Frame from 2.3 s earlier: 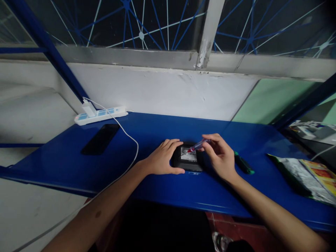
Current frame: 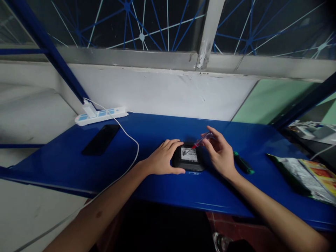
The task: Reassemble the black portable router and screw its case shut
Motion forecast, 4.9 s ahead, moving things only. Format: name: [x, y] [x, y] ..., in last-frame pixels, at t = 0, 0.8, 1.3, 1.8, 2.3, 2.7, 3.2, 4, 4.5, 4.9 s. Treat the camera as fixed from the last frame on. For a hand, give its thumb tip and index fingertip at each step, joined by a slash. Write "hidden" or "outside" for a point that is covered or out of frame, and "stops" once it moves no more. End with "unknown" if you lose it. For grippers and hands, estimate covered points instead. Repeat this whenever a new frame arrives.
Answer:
small screwdriver with clear and red handle: [196, 145] [210, 137] stops
right hand: [204, 141]/[206, 127] [216, 132]/[222, 122] [213, 133]/[219, 122] [218, 130]/[219, 124] [219, 130]/[219, 123] [216, 131]/[218, 124] [220, 130]/[219, 123] [217, 131]/[218, 123] [219, 130]/[219, 124] [216, 131]/[218, 124]

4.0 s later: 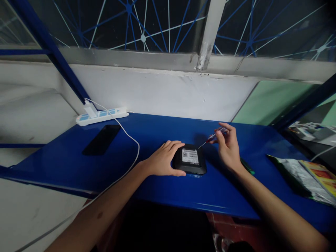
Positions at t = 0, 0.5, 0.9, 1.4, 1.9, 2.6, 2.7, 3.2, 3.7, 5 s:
small screwdriver with clear and red handle: [211, 139] [211, 139] [211, 139] [210, 139] [210, 146] stops
right hand: [217, 132]/[219, 124] [219, 131]/[220, 125] [217, 132]/[219, 125] [216, 133]/[220, 124] [212, 138]/[212, 129] [217, 136]/[213, 130] [216, 136]/[212, 131] [219, 135]/[213, 129] [214, 136]/[211, 131] [215, 136]/[212, 132]

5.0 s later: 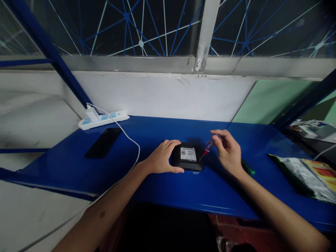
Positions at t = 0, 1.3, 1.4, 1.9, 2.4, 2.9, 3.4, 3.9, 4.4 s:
small screwdriver with clear and red handle: [208, 148] [203, 140] [194, 141] [186, 144] stops
right hand: [213, 137]/[210, 133] [206, 131]/[208, 121] [199, 130]/[200, 121] [189, 135]/[190, 126] [190, 135]/[192, 127] [190, 136]/[192, 128] [191, 135]/[192, 129] stops

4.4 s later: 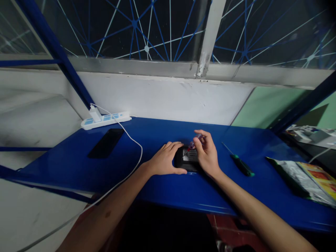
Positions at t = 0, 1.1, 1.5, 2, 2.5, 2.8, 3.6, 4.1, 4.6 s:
small screwdriver with clear and red handle: [192, 146] [191, 146] [192, 146] [192, 146] [191, 145] [199, 141] [207, 148] [207, 153] [206, 157]
screwdriver with green and black handle: [240, 162] [240, 162] [240, 162] [240, 162] [240, 162] [240, 162] [240, 162] [240, 162] [238, 156]
right hand: [195, 139]/[194, 132] [196, 139]/[195, 132] [194, 139]/[194, 134] [195, 139]/[195, 134] [196, 140]/[196, 131] [205, 134]/[210, 124] [206, 146]/[205, 142] [205, 145]/[206, 141] [233, 149]/[238, 146]

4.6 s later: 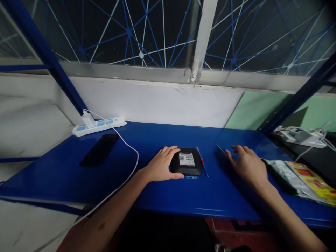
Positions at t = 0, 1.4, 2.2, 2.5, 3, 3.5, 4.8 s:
screwdriver with green and black handle: [232, 158] [216, 145] [221, 147] [221, 148] [224, 149] [226, 149] [226, 156]
right hand: [227, 151]/[232, 148] [221, 140]/[221, 137] [223, 140]/[222, 138] [223, 141]/[223, 141] [225, 140]/[225, 139] [226, 140]/[227, 139] [229, 155]/[232, 142]

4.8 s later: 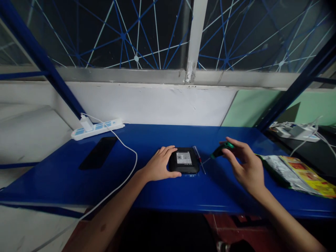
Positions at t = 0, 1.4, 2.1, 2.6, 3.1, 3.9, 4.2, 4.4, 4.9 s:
screwdriver with green and black handle: [217, 153] [222, 173] [221, 166] [218, 165] [236, 161] [221, 152] stops
right hand: [223, 151]/[225, 139] [231, 179]/[230, 175] [228, 172]/[227, 166] [227, 169]/[224, 164] [242, 166]/[243, 164] [214, 150]/[219, 151] [190, 148]/[192, 150] [187, 147]/[190, 150] [186, 145]/[191, 151]

